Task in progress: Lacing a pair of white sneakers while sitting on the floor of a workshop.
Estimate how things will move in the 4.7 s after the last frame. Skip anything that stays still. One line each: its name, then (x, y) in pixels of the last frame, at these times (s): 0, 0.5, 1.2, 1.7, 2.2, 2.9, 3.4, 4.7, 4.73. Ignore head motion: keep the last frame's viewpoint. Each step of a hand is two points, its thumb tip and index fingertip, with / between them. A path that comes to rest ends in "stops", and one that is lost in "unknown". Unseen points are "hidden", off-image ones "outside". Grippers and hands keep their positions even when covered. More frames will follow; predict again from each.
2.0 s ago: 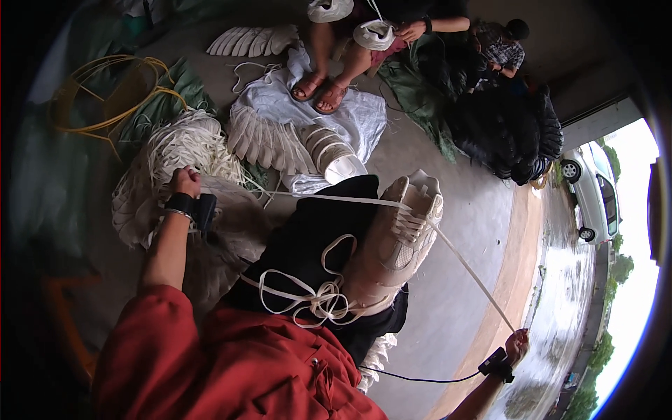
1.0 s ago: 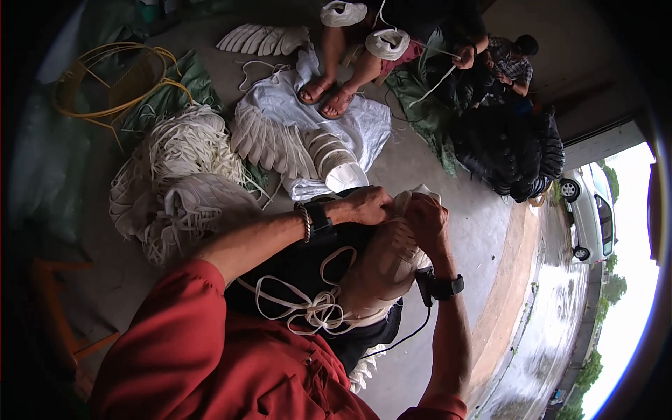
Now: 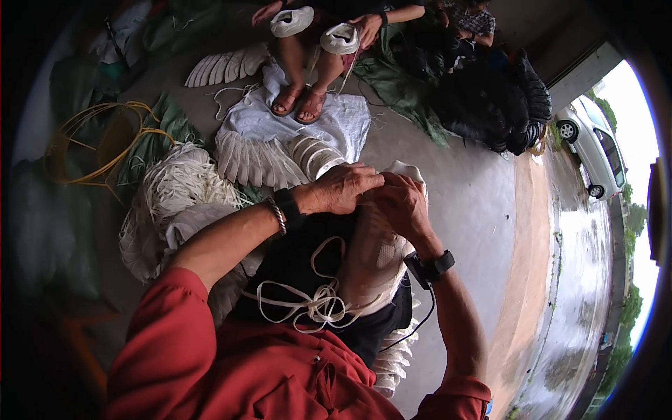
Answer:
flat white shoelace: (378, 217) (399, 214) (390, 216) (396, 229) (389, 223) (392, 224) (397, 217) (391, 208) (392, 209)
left hand: (365, 197)/(377, 186) (387, 201)/(397, 184) (371, 193)/(379, 188) (410, 224)/(417, 231) (396, 203)/(403, 207) (403, 192)/(406, 197) (388, 184)/(389, 177) (282, 133)/(286, 137) (269, 133)/(272, 137)
right hand: (377, 200)/(379, 196) (442, 198)/(442, 195) (419, 215)/(416, 212) (418, 209)/(419, 198) (418, 208)/(420, 198) (424, 207)/(413, 196) (419, 210)/(419, 203) (431, 173)/(418, 181) (432, 173)/(418, 182)

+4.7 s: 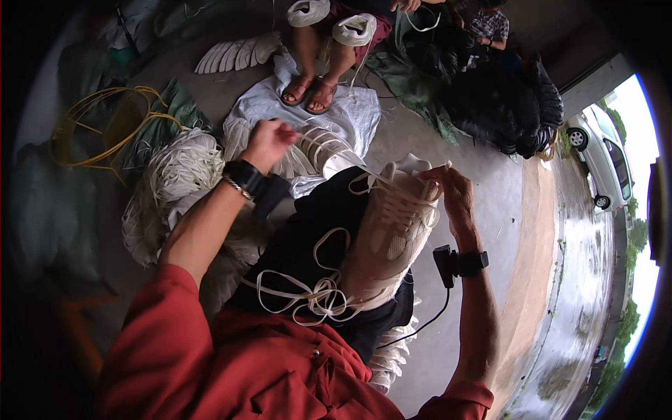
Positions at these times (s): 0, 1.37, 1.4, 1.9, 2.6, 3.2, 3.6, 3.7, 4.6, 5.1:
left hand: (277, 119)/(280, 124) (324, 142)/(332, 135) (319, 139)/(325, 134) (299, 132)/(306, 132) (281, 134)/(288, 135) (280, 134)/(283, 135) (397, 166)/(399, 170) (397, 165)/(399, 170) (380, 185)/(378, 187) (381, 181)/(383, 179)
right hand: (441, 168)/(427, 176) (499, 221)/(493, 216) (481, 220)/(474, 216) (431, 212)/(432, 218) (442, 216)/(440, 210) (462, 208)/(438, 211) (563, 255)/(561, 257) (577, 271)/(575, 267) (518, 246)/(514, 250) (413, 178)/(412, 174)

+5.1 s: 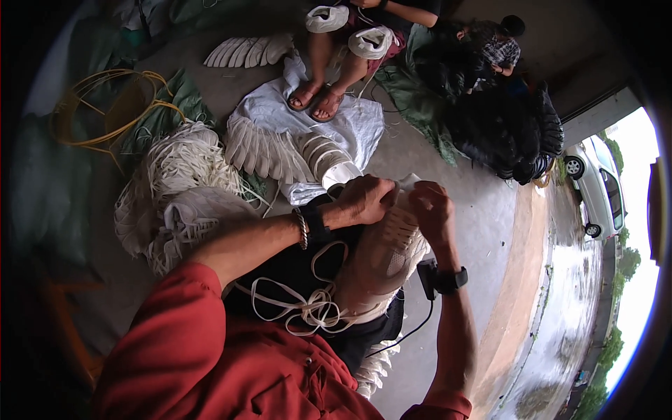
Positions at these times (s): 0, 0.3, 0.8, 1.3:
flat white shoelace: (400, 224) (394, 226) (398, 223) (411, 235)
left hand: (385, 199)/(387, 197) (379, 196)/(381, 195) (383, 195)/(397, 185) (433, 212)/(428, 215)
right hand: (416, 200)/(416, 196) (399, 202)/(400, 197) (423, 200)/(425, 196) (445, 228)/(442, 228)

